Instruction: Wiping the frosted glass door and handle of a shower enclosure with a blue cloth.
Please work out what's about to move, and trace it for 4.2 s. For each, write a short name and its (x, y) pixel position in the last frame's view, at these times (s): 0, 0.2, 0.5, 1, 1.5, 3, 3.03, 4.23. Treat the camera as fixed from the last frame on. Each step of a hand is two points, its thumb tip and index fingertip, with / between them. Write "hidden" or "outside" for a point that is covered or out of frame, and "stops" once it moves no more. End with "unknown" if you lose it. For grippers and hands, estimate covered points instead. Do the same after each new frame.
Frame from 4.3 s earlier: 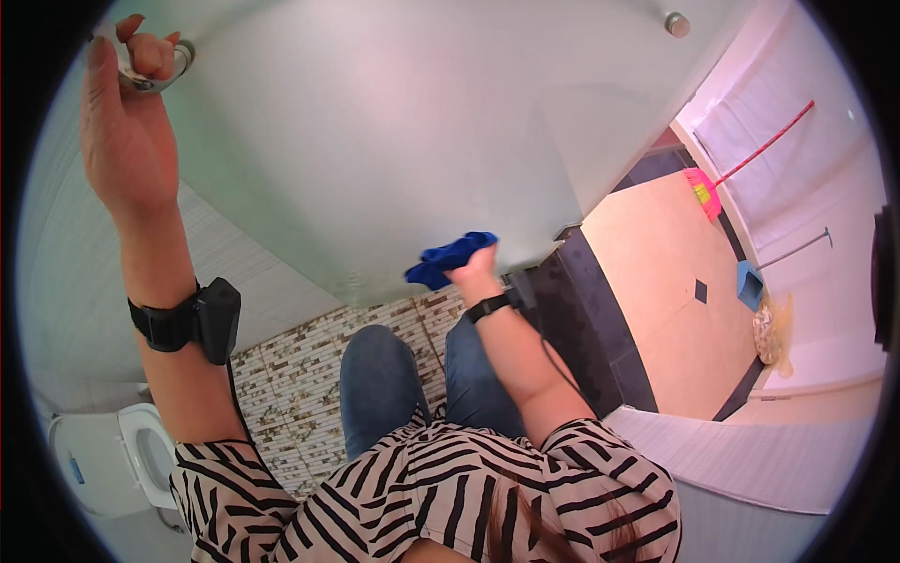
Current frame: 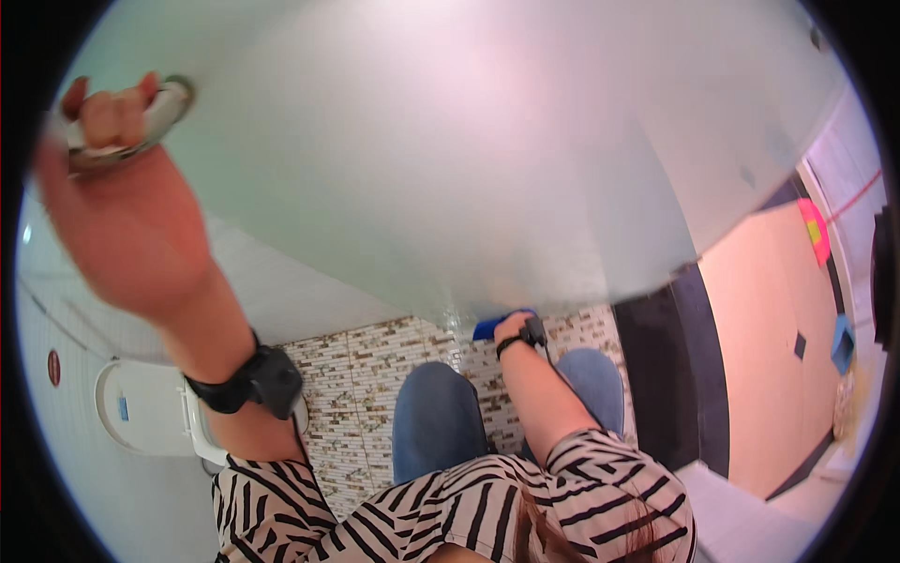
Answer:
blue cloth: (492, 325) (442, 329) (407, 298) (466, 296) (426, 291) hidden hidden hidden
frosted glass door with metal handle: (478, 148) (434, 128) (371, 11) (117, 27) hidden hidden hidden hidden
right hand: (505, 325)/(516, 325) (474, 313)/(458, 315) (427, 262)/(401, 263) (467, 263)/(459, 275) (467, 239)/(427, 249) unknown

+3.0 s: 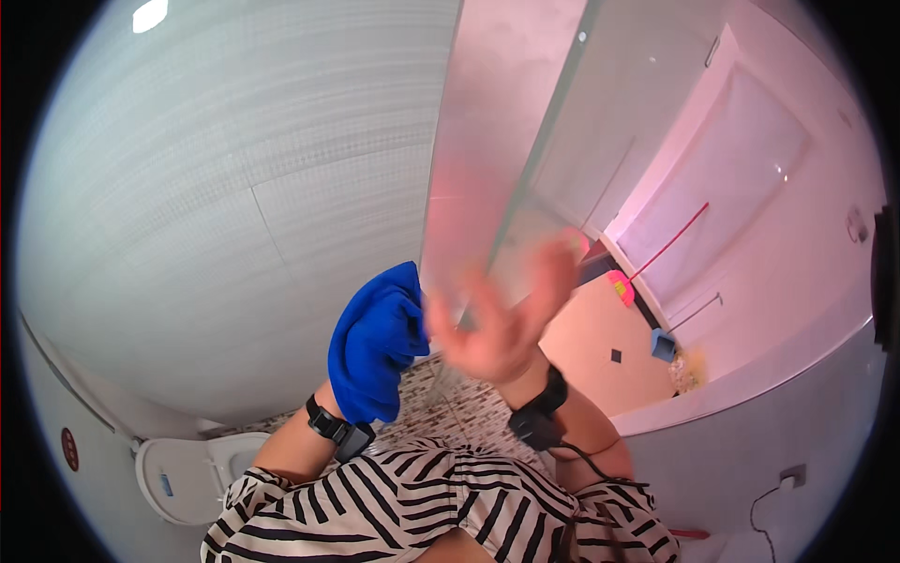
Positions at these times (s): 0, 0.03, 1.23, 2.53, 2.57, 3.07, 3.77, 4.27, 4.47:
blue cloth: (375, 338) (379, 336) (436, 345) (433, 292) (432, 292) (506, 425) (457, 351) (533, 452) (506, 422)
frosted glass door with metal handle: (598, 148) (603, 135) (695, 303) (641, 419) (642, 417) (633, 382) (595, 428) (575, 426) (576, 428)
left hand: (420, 326)/(431, 309) (421, 317)/(431, 304) (461, 326)/(478, 320) (453, 301)/(435, 256) (453, 301)/(434, 256) (515, 460)/(531, 457) (475, 353)/(449, 310) (527, 481)/(555, 473) (536, 444)/(535, 407)
right hand: (443, 287)/(482, 256) (458, 262)/(510, 226) (644, 491)/(703, 468) outside outside outside outside outside/(558, 546) (553, 562)/(554, 538)

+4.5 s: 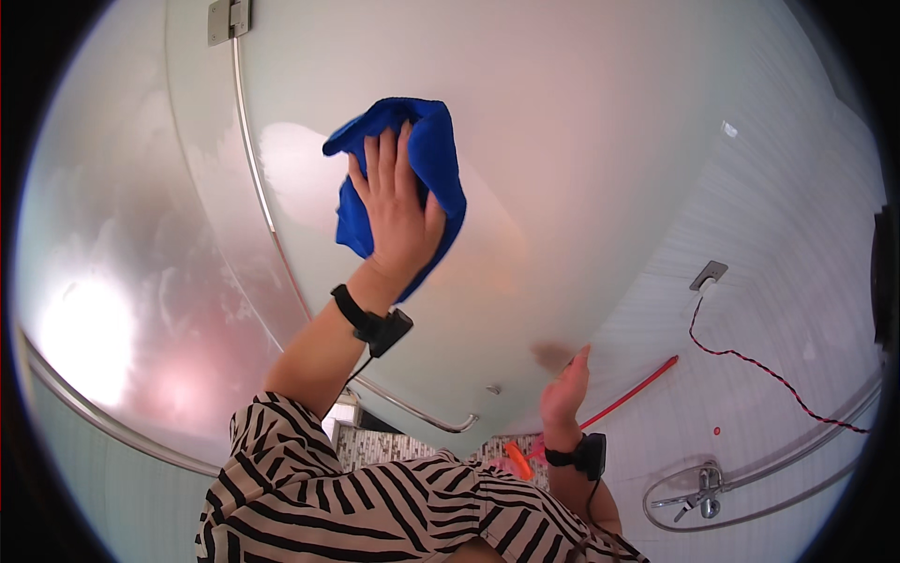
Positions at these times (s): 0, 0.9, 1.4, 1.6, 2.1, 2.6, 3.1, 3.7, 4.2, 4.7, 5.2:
blue cloth: (408, 176) (527, 293) (507, 229) (503, 288) (412, 264) (449, 300) (311, 244) (300, 215) (302, 250) (274, 159) (293, 212)
frosted glass door with metal handle: (478, 225) (460, 212) (425, 202) (437, 226) (461, 204) (454, 205) (464, 201) (478, 188) (475, 185) (470, 178) (472, 190)
left hand: (445, 185)/(416, 131) (548, 329)/(573, 300) (547, 281)/(565, 232) (539, 330)/(557, 295) (438, 276)/(431, 240) (477, 325)/(476, 288) (318, 228)/(295, 215) (311, 204)/(281, 187) (302, 234)/(280, 221) (286, 150)/(262, 128) (297, 199)/(273, 178)
right hand: (584, 349)/(559, 334) (555, 346)/(534, 327) (561, 336)/(519, 326) (564, 338)/(536, 317) (565, 328)/(526, 312) (577, 334)/(539, 320) (591, 341)/(556, 326) (606, 353)/(574, 335) (606, 356)/(574, 338) (610, 352)/(579, 335) (608, 359)/(582, 341)

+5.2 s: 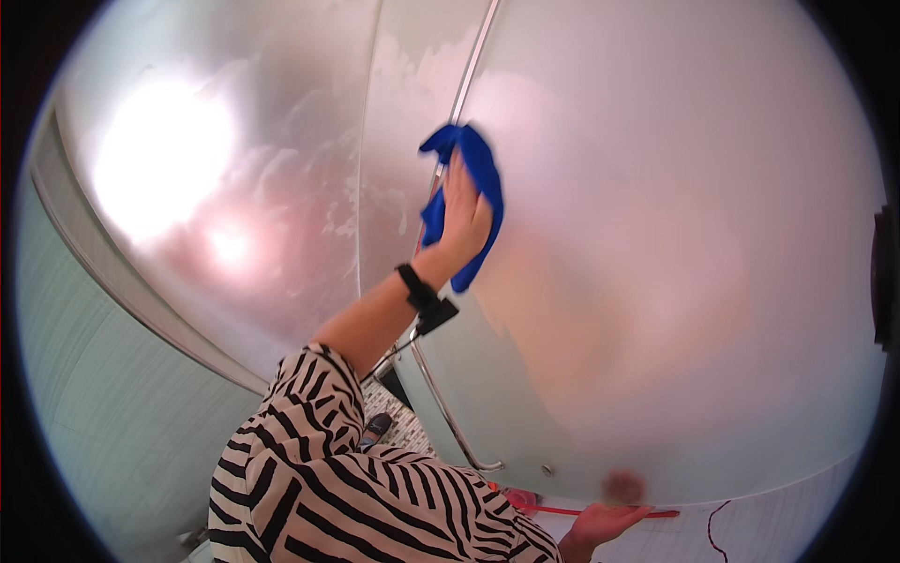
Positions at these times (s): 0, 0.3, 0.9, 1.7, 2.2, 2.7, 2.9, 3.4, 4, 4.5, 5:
blue cloth: (471, 193) (488, 108) (452, 261) (432, 247) (504, 324) (461, 270) (506, 325) (477, 315) (546, 384) (513, 422) (610, 418)
frosted glass door with metal handle: (647, 274) (648, 275) (651, 268) (636, 278) (619, 278) (614, 277) (616, 274) (609, 275) (598, 296) (604, 302) (606, 296)
left hand: (483, 182)/(468, 146) (514, 100)/(497, 59) (460, 247)/(447, 227) (439, 233)/(428, 214) (525, 343)/(510, 308) (473, 256)/(456, 233) (524, 328)/(503, 297) (491, 305)/(477, 283) (568, 416)/(559, 378) (521, 458)/(538, 445) (620, 464)/(651, 449)
right hand: (650, 507)/(643, 477) (646, 507)/(639, 480) (647, 500)/(643, 474) (641, 499)/(633, 475) (646, 479)/(633, 456) (637, 466)/(621, 441) (640, 454)/(621, 428) (644, 446)/(623, 420) (637, 446)/(625, 420) (640, 445)/(606, 420) (636, 455)/(629, 422)

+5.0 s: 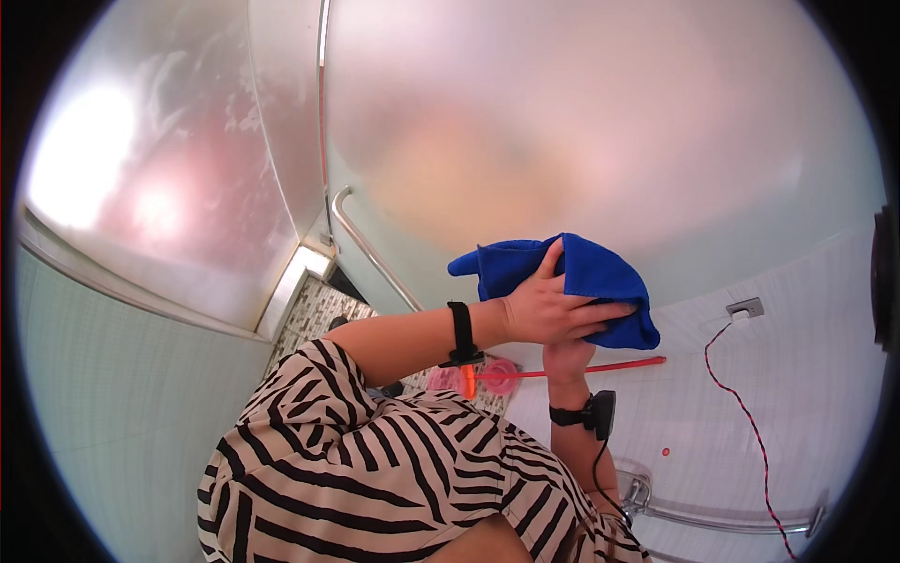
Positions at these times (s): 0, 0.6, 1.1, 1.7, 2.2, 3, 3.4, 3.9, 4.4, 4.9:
blue cloth: (570, 281) (555, 305) (512, 307) (422, 241) (482, 308) (506, 326) (483, 317) (471, 300) (390, 210) (399, 202)
frosted glass door with metal handle: (541, 155) (551, 160) (523, 172) (535, 186) (529, 181) (527, 186) (527, 186) (528, 185) (533, 162) (544, 143)
left hand: (589, 328)/(618, 311) (555, 333)/(594, 329) (519, 343)/(541, 331) (434, 234)/(415, 218) (474, 291)/(461, 295) (494, 306)/(508, 308) (506, 305)/(516, 311) (483, 287)/(494, 288) (413, 209)/(411, 210) (403, 191)/(388, 186)
right hand: (602, 315)/(588, 282) (595, 308)/(568, 285) (590, 305)/(558, 287) stops

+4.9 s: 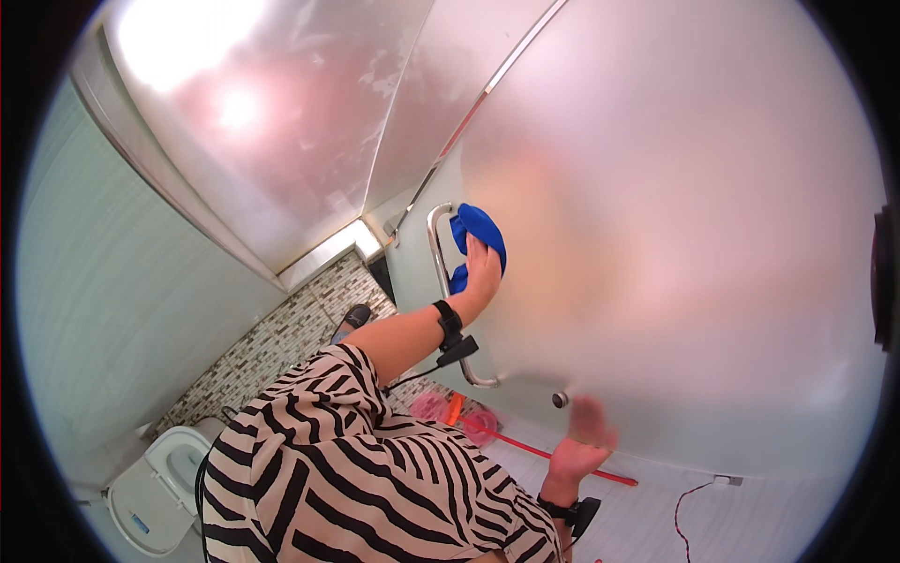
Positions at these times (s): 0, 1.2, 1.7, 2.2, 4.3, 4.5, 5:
blue cloth: (480, 239) (441, 199) (435, 211) (434, 259) (442, 292) (434, 278) (435, 267)
frosted glass door with metal handle: (640, 253) (632, 256) (619, 267) (618, 279) (616, 270) (612, 265) (597, 300)
left hand: (490, 232)/(476, 218) (432, 177)/(433, 186) (439, 204)/(431, 207) (431, 247)/(419, 245) (448, 261)/(437, 263) (440, 249)/(428, 251) (443, 233)/(438, 236)
right hand: (616, 429)/(598, 402) (606, 447)/(594, 417) (611, 436)/(604, 410) (613, 434)/(600, 406) (574, 428)/(573, 404) (571, 432)/(571, 407) (560, 446)/(561, 424)

